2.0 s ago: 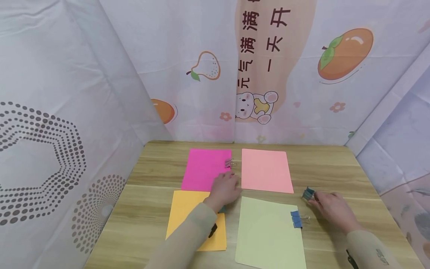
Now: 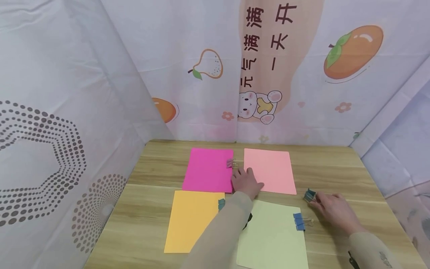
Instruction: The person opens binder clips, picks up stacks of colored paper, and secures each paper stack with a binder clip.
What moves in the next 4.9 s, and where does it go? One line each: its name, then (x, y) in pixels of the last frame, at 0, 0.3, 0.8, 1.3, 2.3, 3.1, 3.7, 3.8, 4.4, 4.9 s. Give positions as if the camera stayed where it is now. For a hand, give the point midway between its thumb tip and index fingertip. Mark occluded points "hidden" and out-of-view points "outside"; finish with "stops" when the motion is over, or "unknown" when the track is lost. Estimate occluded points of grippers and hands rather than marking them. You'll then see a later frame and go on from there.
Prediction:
light pink paper stack: (269, 170) (269, 171) (268, 172) (276, 176) (274, 177) (275, 178) (274, 178) (274, 178) (270, 172) (269, 166)
left hand: (256, 178) (252, 178) (249, 177) (252, 182) (247, 184) (244, 182) (244, 180) (244, 179) (244, 172) (242, 170)

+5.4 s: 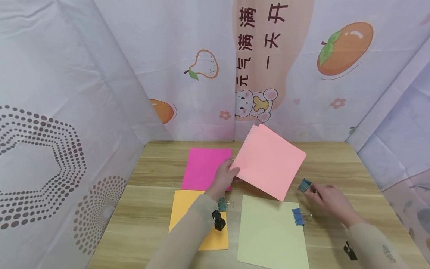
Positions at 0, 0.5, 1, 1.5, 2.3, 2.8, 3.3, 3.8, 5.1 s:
light pink paper stack: (267, 162) (269, 165) (270, 167) (270, 168) (269, 168) (266, 168) (265, 169) (268, 172) (268, 172)
teal binder clip: (305, 186) (305, 181) (304, 181) (304, 181) (303, 180) (301, 178) (302, 172) (298, 175) (295, 176)
left hand: (238, 168) (238, 171) (238, 173) (238, 173) (234, 174) (231, 175) (230, 177) (232, 181) (234, 180)
right hand: (310, 197) (310, 192) (308, 192) (306, 190) (307, 189) (304, 186) (306, 181) (302, 183) (298, 183)

